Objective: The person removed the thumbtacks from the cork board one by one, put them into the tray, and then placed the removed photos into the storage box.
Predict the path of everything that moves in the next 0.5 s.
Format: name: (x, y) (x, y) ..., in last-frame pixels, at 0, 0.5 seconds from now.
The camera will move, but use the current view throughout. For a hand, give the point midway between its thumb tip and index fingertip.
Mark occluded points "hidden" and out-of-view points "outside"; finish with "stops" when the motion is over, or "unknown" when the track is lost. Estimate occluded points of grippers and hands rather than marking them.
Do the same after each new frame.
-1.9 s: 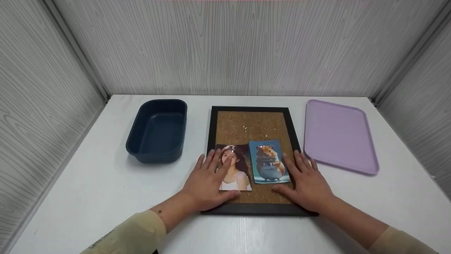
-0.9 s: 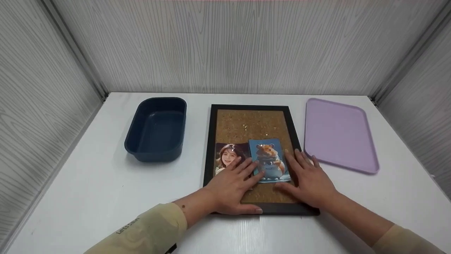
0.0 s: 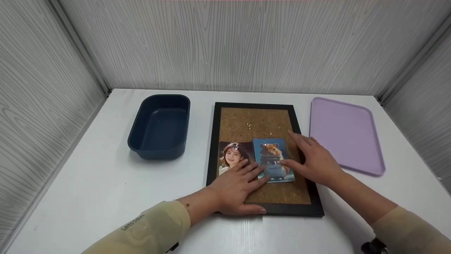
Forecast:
right hand: (282, 144) (272, 135)

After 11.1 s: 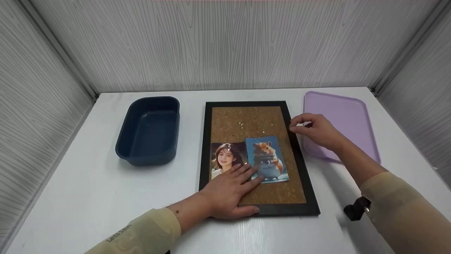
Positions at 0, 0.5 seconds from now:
small metal thumbtack: (290, 128) (308, 125)
right hand: (288, 125) (305, 123)

